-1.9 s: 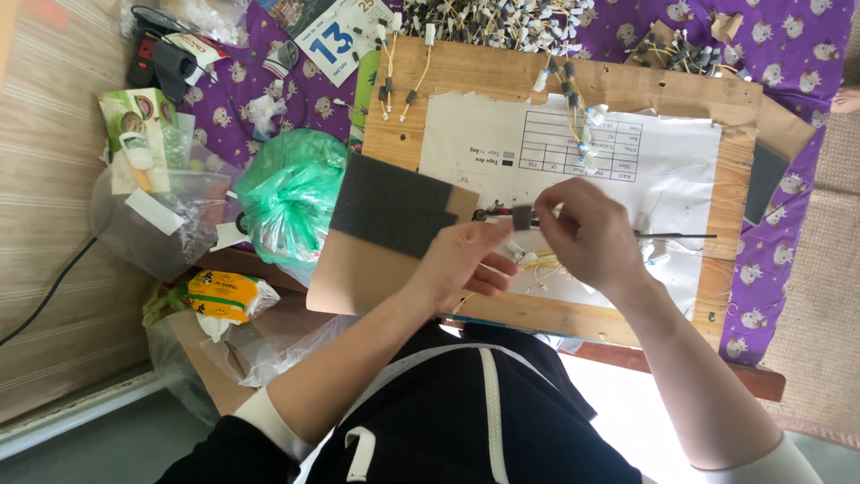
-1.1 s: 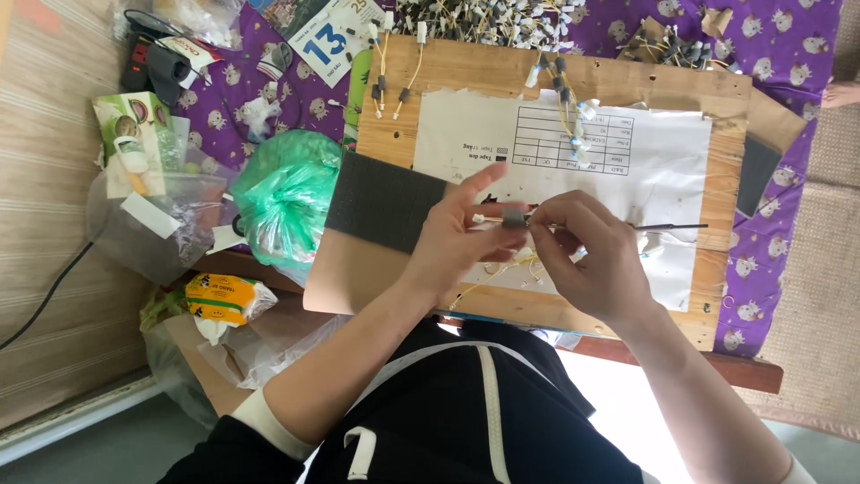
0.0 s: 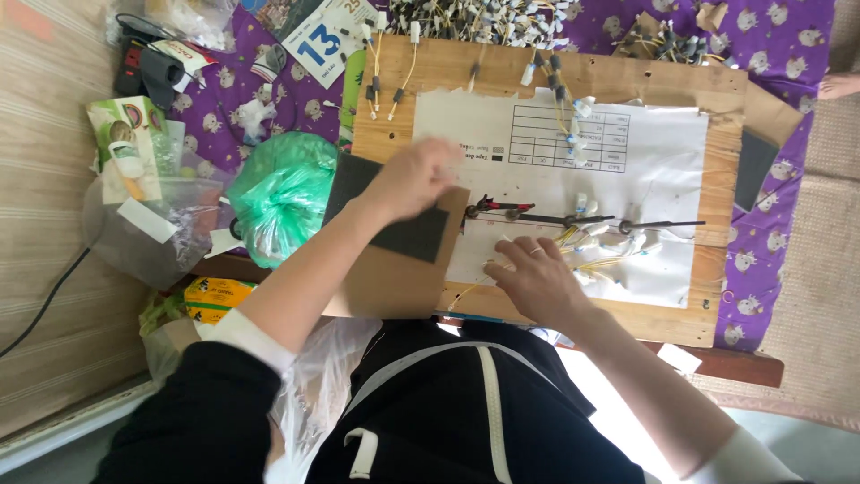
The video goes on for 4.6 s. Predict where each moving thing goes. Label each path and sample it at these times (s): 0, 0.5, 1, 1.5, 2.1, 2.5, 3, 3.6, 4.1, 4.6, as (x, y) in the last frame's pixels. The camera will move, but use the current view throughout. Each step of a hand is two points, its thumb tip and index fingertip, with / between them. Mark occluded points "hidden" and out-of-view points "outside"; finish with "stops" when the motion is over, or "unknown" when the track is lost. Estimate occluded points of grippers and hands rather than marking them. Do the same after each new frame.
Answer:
yellow wire with white connectors: hidden (504, 217) (513, 210) (517, 208) (526, 212) (527, 224) (517, 226) (479, 155) (451, 102) (451, 102)
small gray foam strip: hidden hidden (460, 225) (506, 216) (512, 212) (515, 228) (506, 219) (477, 168) (456, 131) (456, 131)
left hand: (447, 179)/(458, 153) (424, 248)/(435, 221) (459, 238)/(450, 228) (507, 229)/(496, 229) (498, 216)/(517, 250) (512, 212)/(527, 209) (486, 190)/(506, 175) (491, 178)/(504, 149) (428, 205)/(442, 185) (424, 204)/(436, 190)
right hand: (502, 277)/(492, 268) (516, 234)/(504, 225) (537, 213)/(521, 209) (536, 213)/(520, 200) (531, 202)/(527, 199) (535, 219)/(530, 224) (535, 225)/(524, 229) (557, 213)/(558, 196) (539, 255)/(530, 258) (496, 203)/(490, 203)

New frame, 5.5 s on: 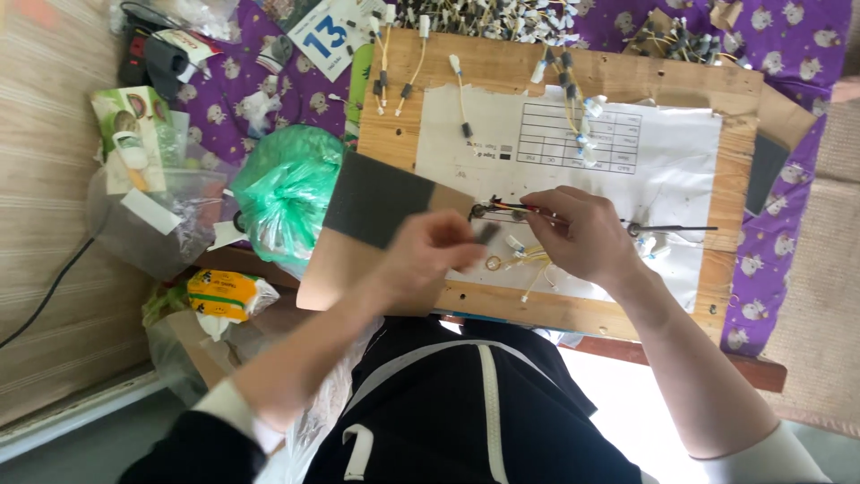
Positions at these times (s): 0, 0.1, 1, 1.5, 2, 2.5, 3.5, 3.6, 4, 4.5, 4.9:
yellow wire with white connectors: (521, 208) (520, 207) (524, 208) (539, 212) (541, 221) (541, 227) hidden hidden hidden hidden hidden
small gray foam strip: (486, 234) (506, 225) (512, 210) (522, 203) (527, 221) (530, 220) hidden hidden hidden hidden hidden
left hand: (483, 248)/(471, 239) (511, 246)/(499, 240) (522, 209)/(500, 227) (496, 190)/(536, 211) (535, 238)/(530, 198) (501, 181)/(521, 169) (512, 178)/(527, 163) (483, 130)/(491, 107) (430, 259)/(449, 236) (423, 268)/(427, 256) (443, 272)/(415, 260)
right hand: (533, 215)/(524, 204) (534, 214)/(524, 202) (537, 217)/(526, 203) (549, 211)/(547, 212) (552, 223)/(550, 231) (557, 226)/(548, 238) (580, 203)/(570, 196) (606, 206)/(599, 193) (545, 279)/(530, 277) (548, 280)/(531, 271) (514, 210)/(514, 206)

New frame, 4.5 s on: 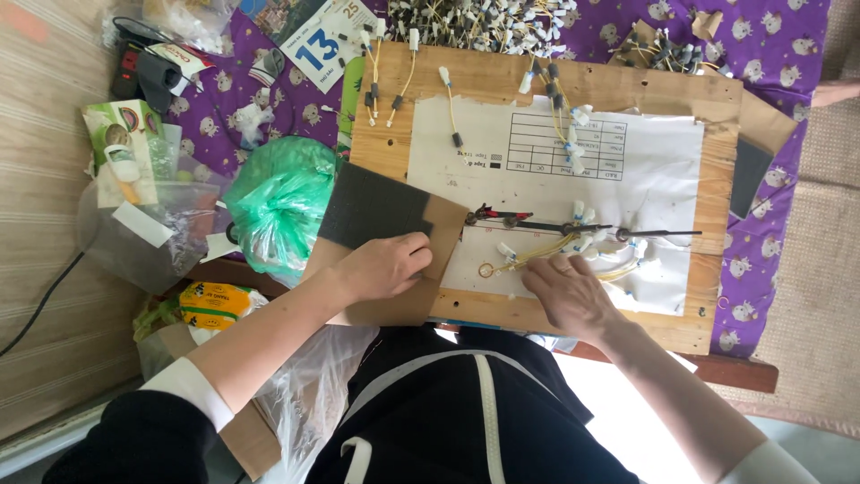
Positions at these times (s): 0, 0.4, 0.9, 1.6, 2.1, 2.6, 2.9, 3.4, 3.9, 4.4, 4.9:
yellow wire with white connectors: hidden (498, 215) (514, 213) (514, 210) (516, 212) (516, 213) (516, 213) (516, 214) (517, 217) (532, 228) (523, 229)
small gray foam strip: hidden (402, 260) (494, 235) (505, 224) (507, 220) (505, 221) (507, 222) (506, 215) (502, 223) (517, 228) (509, 225)
left hand: (417, 276)/(421, 264) (436, 279)/(409, 268) (491, 250)/(479, 243) (505, 233)/(494, 238) (512, 227)/(497, 237) (507, 225)/(494, 235) (511, 227)/(498, 239) (512, 216)/(493, 232) (502, 219)/(500, 249) (501, 198)/(531, 210) (514, 227)/(505, 167)
right hand: (541, 287)/(525, 278) (505, 217)/(505, 214) (541, 217)/(521, 206) (525, 217)/(520, 208) (527, 217)/(520, 207) (527, 217)/(519, 207) (528, 217)/(520, 208) (528, 217)/(521, 208) (522, 212)/(520, 210) (539, 225)/(537, 229) (535, 238)/(528, 237)

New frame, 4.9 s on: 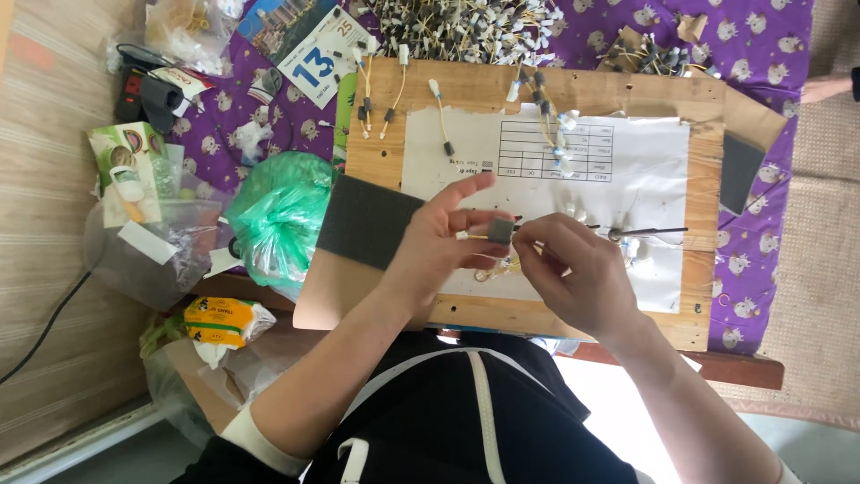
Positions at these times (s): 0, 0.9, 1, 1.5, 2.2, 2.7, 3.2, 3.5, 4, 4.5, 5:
dark foam sheet on brown backing paper: (370, 255) (370, 255) (378, 254) (378, 258) stops
yellow wire with white connectors: (513, 234) (491, 140) (488, 130) (477, 81) hidden hidden hidden hidden hidden hidden hidden
small gray foam strip: (500, 231) (488, 147) (487, 138) (481, 95) hidden hidden hidden hidden hidden hidden hidden
yellow wire with white connectors: hidden hidden hidden hidden (482, 218) (488, 223) (503, 220) stops
small gray foam strip: hidden hidden hidden hidden hidden hidden (467, 243) (475, 241) (487, 242) (495, 229) (495, 219)
left hand: (501, 232)/(491, 175) (503, 219)/(517, 193) (477, 157)/(485, 138) (410, 254)/(429, 233) (409, 263)/(409, 244) (412, 260)/(410, 244) (459, 257)/(451, 248) (469, 253)/(459, 222) (484, 253)/(480, 246) (496, 237)/(489, 235) (501, 221)/(489, 232)
right hand: (521, 242)/(514, 242) (549, 234)/(540, 225) (596, 221)/(592, 201) (552, 285)/(532, 280) (492, 215)/(486, 215) (499, 222)/(485, 219) (518, 224)/(499, 213) (520, 224)/(500, 215) (529, 224)/(504, 219) (514, 225)/(506, 215) (516, 224)/(506, 215)

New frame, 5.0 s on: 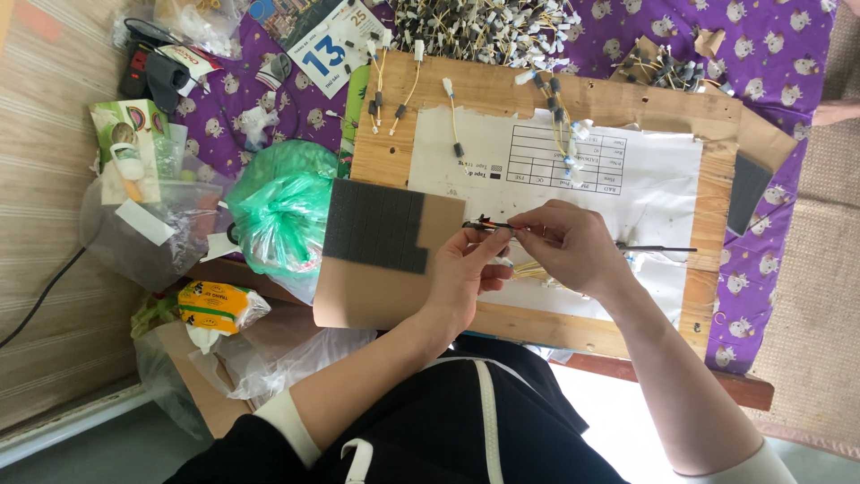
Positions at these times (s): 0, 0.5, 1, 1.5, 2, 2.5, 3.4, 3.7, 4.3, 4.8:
yellow wire with white connectors: (515, 227) (523, 233) (525, 259) (528, 267) (531, 283) hidden hidden hidden hidden hidden
small gray foam strip: (503, 229) (509, 237) (513, 266) (516, 260) (518, 283) hidden hidden hidden hidden hidden
left hand: (509, 231)/(495, 240) (484, 245)/(512, 266) (513, 278)/(520, 222) (490, 242)/(516, 215) (516, 295)/(547, 263) (459, 144)/(459, 120) (404, 234)/(407, 216) (407, 235)/(399, 215) (498, 258)/(487, 252) (503, 253)/(491, 250)
right hand: (524, 235)/(514, 225) (527, 228)/(528, 226) (530, 258)/(531, 257) (541, 274)/(536, 275) (533, 277)/(532, 296) (575, 246)/(570, 238) (508, 233)/(506, 231) (515, 236)/(512, 227) stops

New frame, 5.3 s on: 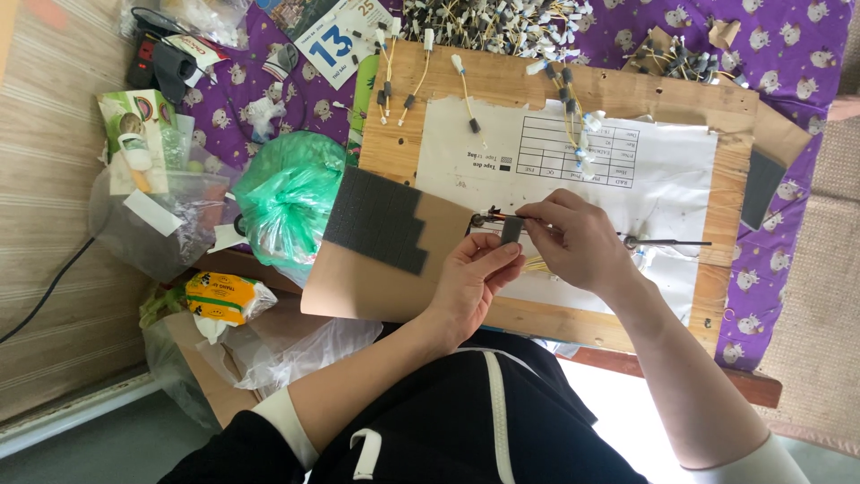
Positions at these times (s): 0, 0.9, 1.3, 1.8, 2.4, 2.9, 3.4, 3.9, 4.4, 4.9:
yellow wire with white connectors: (520, 216) (527, 222) (536, 219) (537, 236) (526, 243) (477, 86) hidden hidden hidden hidden
small gray foam strip: (511, 230) (517, 225) (521, 214) (523, 235) (513, 242) (465, 121) hidden hidden hidden hidden
yellow wire with white connectors: hidden hidden hidden hidden hidden hidden hidden (536, 262) (515, 220) (521, 220)
small gray foam strip: hidden hidden hidden hidden hidden hidden hidden hidden (467, 243) (513, 234)
left hand: (515, 246)/(502, 244) (512, 215)/(508, 241) (490, 190)/(538, 218) (534, 247)/(530, 209) (513, 270)/(531, 205) (447, 152)/(445, 121) (400, 251)/(417, 231) (402, 253)/(414, 235) (464, 260)/(452, 246) (515, 247)/(500, 244)
right hand: (532, 222)/(523, 214) (534, 223)/(527, 217) (540, 231)/(538, 228) (546, 242)/(541, 243) (533, 245)/(530, 258) (551, 258)/(545, 244) (546, 262)/(541, 258) (540, 261)/(535, 259) (522, 227)/(517, 216) (531, 228)/(519, 220)

